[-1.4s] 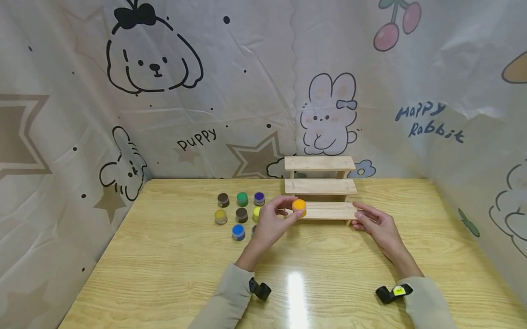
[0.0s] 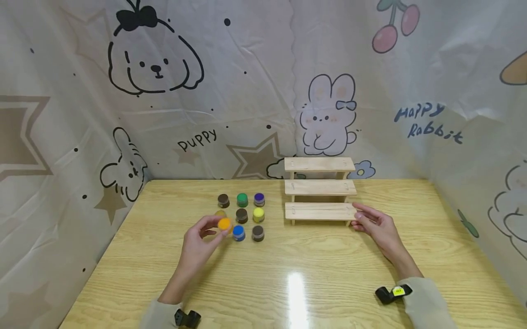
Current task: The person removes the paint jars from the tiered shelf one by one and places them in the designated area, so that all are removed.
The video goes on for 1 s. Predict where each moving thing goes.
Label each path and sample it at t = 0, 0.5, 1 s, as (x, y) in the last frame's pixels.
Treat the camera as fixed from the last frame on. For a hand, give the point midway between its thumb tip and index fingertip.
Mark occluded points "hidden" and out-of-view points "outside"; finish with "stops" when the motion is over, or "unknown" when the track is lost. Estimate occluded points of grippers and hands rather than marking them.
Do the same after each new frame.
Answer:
orange-lidded paint jar: (225, 226) (219, 236) (217, 236)
left hand: (228, 223) (220, 232) (218, 232)

